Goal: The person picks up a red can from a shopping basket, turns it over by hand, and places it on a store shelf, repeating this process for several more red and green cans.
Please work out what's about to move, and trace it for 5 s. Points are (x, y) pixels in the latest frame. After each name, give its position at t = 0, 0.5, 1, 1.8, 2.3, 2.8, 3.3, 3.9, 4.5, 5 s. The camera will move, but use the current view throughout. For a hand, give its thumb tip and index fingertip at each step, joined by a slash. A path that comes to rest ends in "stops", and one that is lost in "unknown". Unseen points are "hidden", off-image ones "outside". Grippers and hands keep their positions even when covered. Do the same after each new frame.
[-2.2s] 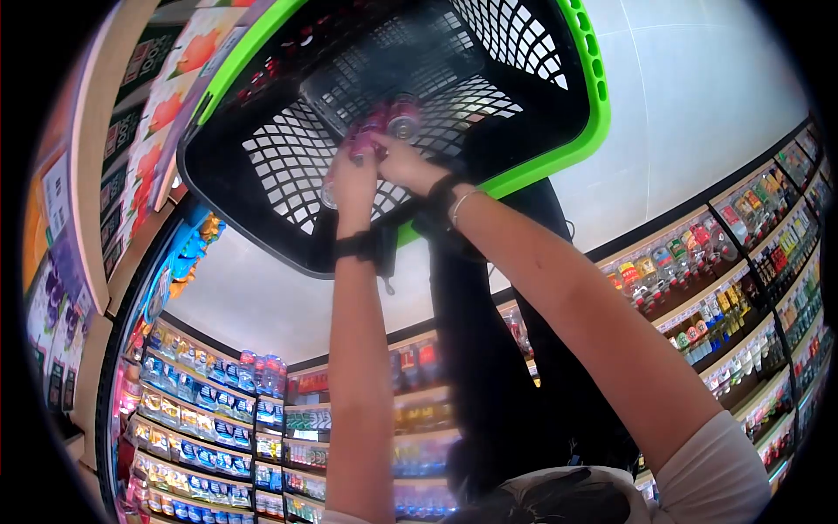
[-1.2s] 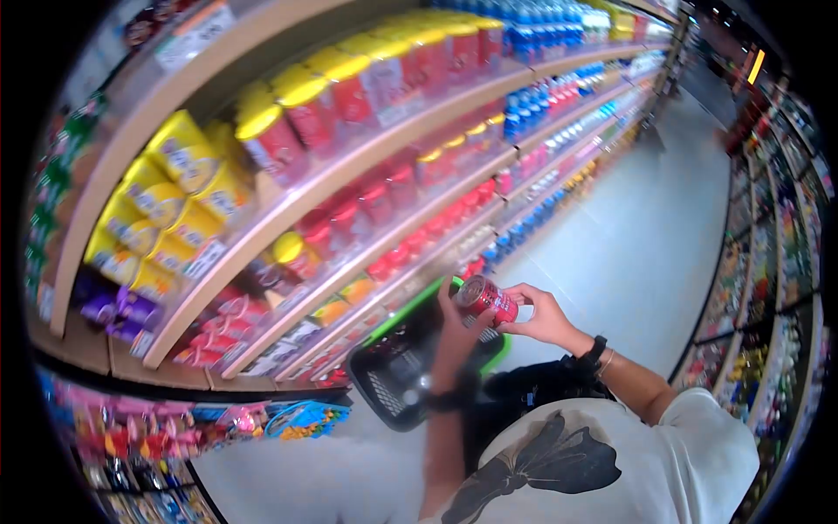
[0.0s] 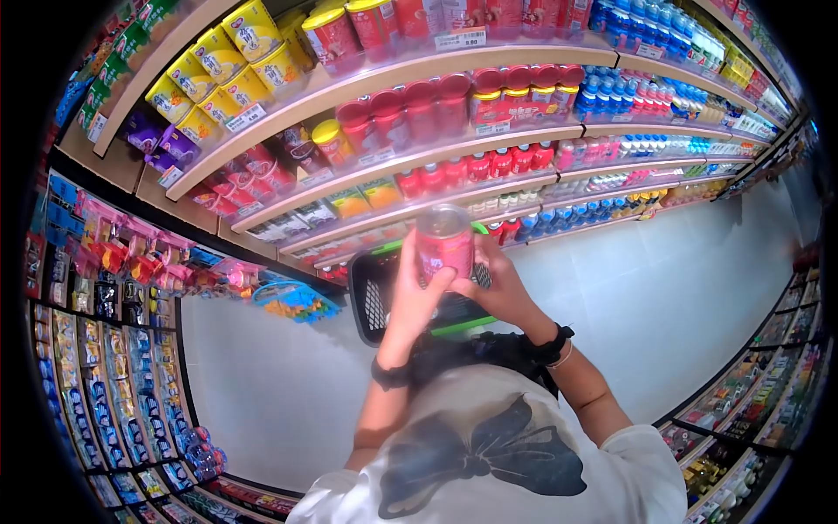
red cartoon-face milk can: (445, 245) (448, 240) (435, 250) (414, 248) (417, 252) (417, 252) (424, 262) (466, 198) (435, 141) (387, 118)
left hand: (448, 265)/(423, 224) (439, 257)/(422, 222) (408, 262)/(405, 227) (378, 245)/(404, 228) (384, 250)/(405, 230) (385, 253)/(393, 229) (394, 261)/(399, 241) (475, 231)/(439, 192) (458, 175)/(410, 140) (384, 150)/(344, 123)
right hand: (452, 288)/(457, 243) (459, 274)/(462, 212) (443, 280)/(441, 215) (421, 277)/(420, 196) (420, 288)/(421, 205) (417, 285)/(422, 201) (422, 299)/(431, 203) (459, 236)/(476, 143) (435, 181)/(442, 87) (418, 178)/(402, 55)

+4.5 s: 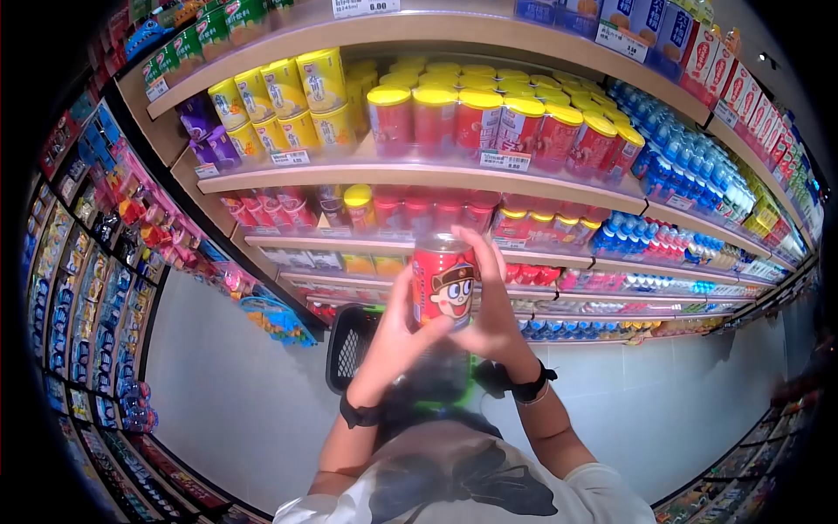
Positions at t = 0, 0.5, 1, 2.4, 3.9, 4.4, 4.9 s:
red cartoon-face milk can: (443, 282) (409, 253) (354, 110) outside outside hidden hidden
left hand: (449, 323)/(423, 265) (396, 287)/(372, 230) (359, 174)/(305, 81) outside outside (279, 120)/(308, 105) (351, 359)/(348, 366)
right hand: (431, 315)/(465, 237) (415, 318)/(440, 199) (373, 182)/(397, 43) outside outside (319, 130)/(331, 121) (408, 376)/(406, 376)

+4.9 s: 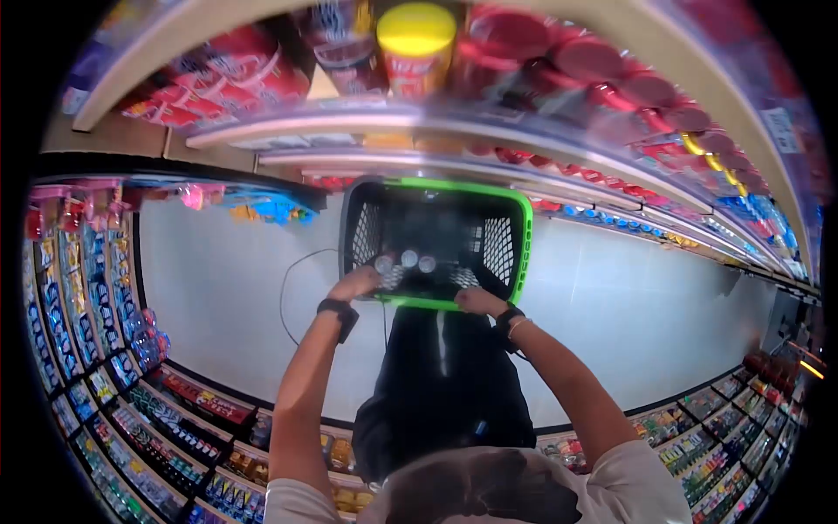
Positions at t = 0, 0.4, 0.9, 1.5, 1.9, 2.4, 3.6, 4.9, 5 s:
red cartoon-face milk can: hidden (387, 250) (394, 279) (438, 365) (597, 511) outside outside (513, 513) (510, 514)
left hand: (381, 279)/(375, 285) (394, 264)/(378, 240) (394, 292)/(387, 264) (410, 331)/(424, 283) outside/(608, 426) outside outside/(514, 510) (428, 494)/(515, 448) (421, 488)/(507, 457)
right hand: (458, 297)/(453, 293) (408, 275)/(406, 263) (397, 290)/(401, 262) (430, 429)/(463, 361) outside/(659, 484) outside outside outside outside

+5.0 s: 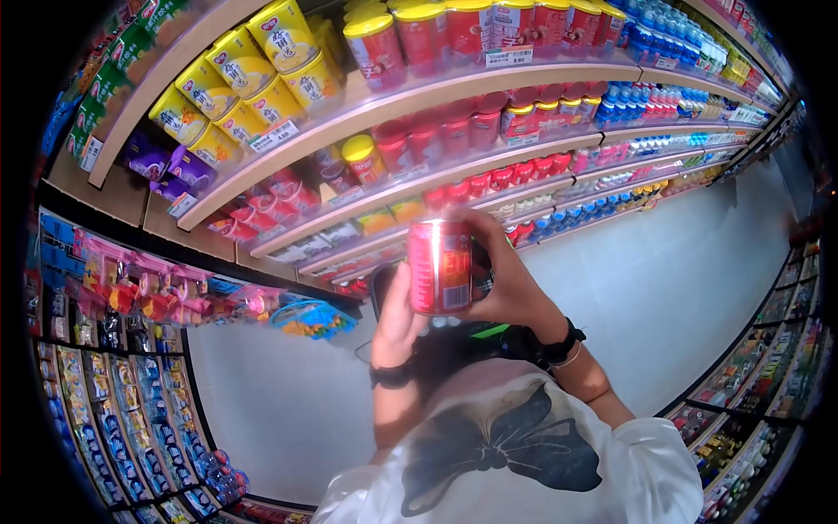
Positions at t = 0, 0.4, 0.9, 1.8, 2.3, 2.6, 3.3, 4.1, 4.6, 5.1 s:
red cartoon-face milk can: (440, 266) (435, 273) (414, 299) (442, 276) (438, 264) (444, 261) (406, 169) outside hidden outside
left hand: (391, 263)/(430, 248) (432, 282)/(414, 241) (392, 298)/(383, 270) (446, 303)/(418, 245) (419, 268)/(429, 237) (417, 266)/(429, 240) (411, 214)/(372, 140) (317, 56)/(257, 2) unknown
right hand: (443, 313)/(458, 218) (446, 300)/(451, 223) (424, 332)/(417, 255) (447, 307)/(454, 218) (449, 304)/(453, 208) (454, 301)/(453, 209) (429, 270)/(442, 78) (348, 26)/outside unknown

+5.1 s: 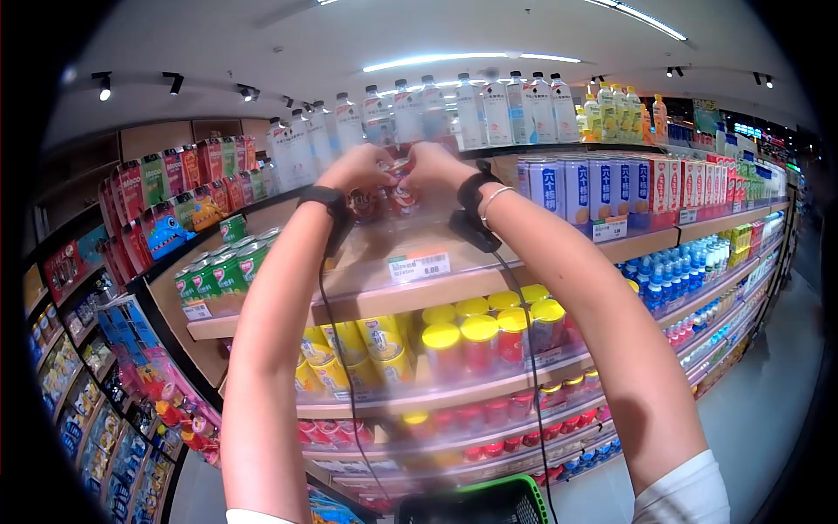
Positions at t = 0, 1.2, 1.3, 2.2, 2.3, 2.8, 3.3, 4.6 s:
red cartoon-face milk can: (402, 186) (376, 206) (373, 206) hidden hidden hidden hidden hidden
red milk can with blue-capped cartoon face: hidden hidden hidden outside outside outside outside (441, 505)
left hand: (394, 181)/(390, 164) (363, 186)/(363, 169) (350, 187)/(351, 176) outside outside outside outside outside/(424, 483)
right hand: (401, 188)/(418, 169) (388, 201)/(405, 193) (382, 187)/(403, 186) outside outside outside outside (450, 518)/(460, 481)

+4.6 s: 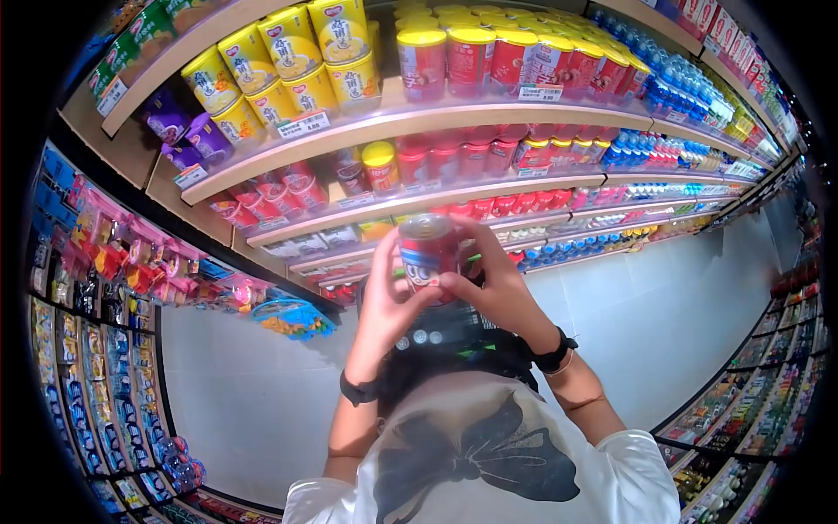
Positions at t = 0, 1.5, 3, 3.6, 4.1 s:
red milk can with blue-capped cartoon face: (429, 257) (422, 264) (438, 215) (452, 142) outside
left hand: (445, 288)/(400, 226) (422, 311)/(387, 235) (456, 248)/(392, 184) (462, 192)/(401, 92) unknown
right hand: (443, 277)/(452, 218) (442, 296)/(434, 189) (459, 190)/(447, 159) (461, 150)/(474, 100) unknown

